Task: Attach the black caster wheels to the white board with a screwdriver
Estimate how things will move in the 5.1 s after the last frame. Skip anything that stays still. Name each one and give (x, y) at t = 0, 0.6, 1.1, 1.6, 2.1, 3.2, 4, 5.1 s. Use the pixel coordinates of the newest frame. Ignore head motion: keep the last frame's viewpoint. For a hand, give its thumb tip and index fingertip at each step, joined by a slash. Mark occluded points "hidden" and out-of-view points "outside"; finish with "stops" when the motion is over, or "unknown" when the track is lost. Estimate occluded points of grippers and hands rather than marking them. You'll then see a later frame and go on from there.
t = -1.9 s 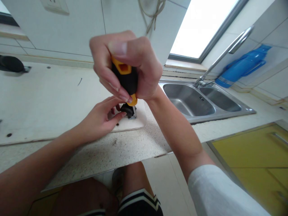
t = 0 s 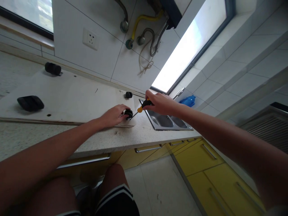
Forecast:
black and yellow screwdriver: (143, 107) (142, 107) (146, 111) (142, 114) (140, 111) (138, 109) (139, 110) (141, 109)
right hand: (142, 109)/(146, 101) (141, 107)/(146, 101) (142, 108)/(153, 110) (139, 113)/(148, 113) (139, 114)/(142, 108) (136, 105)/(143, 98) (137, 108)/(145, 102) (140, 106)/(145, 103)

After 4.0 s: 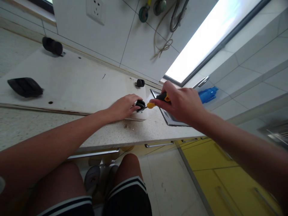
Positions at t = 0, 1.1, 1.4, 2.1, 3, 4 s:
black and yellow screwdriver: (155, 102) (158, 102) (159, 103) (156, 100) (182, 100) (156, 111)
right hand: (153, 100)/(162, 92) (158, 97)/(163, 94) (160, 100)/(167, 95) (153, 105)/(158, 94) (185, 93)/(191, 101) (155, 113)/(161, 110)

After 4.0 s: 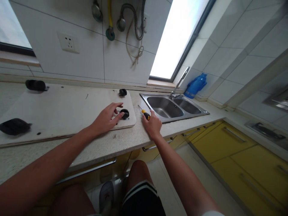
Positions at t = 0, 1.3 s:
white board with caster wheels: (77, 111) (84, 109)
left hand: (123, 112)/(124, 105) outside/(24, 103)
right hand: (144, 115)/(150, 111) (134, 107)/(131, 101)

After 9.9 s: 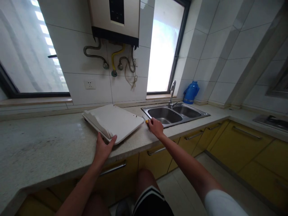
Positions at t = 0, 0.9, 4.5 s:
black and yellow screwdriver: (148, 122) (155, 122) (151, 122)
white board with caster wheels: hidden (131, 121) (120, 118)
right hand: (146, 122)/(148, 125) (153, 122)/(156, 121) (151, 123)/(155, 122)

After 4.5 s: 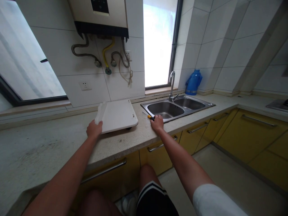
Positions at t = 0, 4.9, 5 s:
right hand: (151, 119)/(154, 117) (144, 124)/(146, 120) (144, 124)/(146, 120)

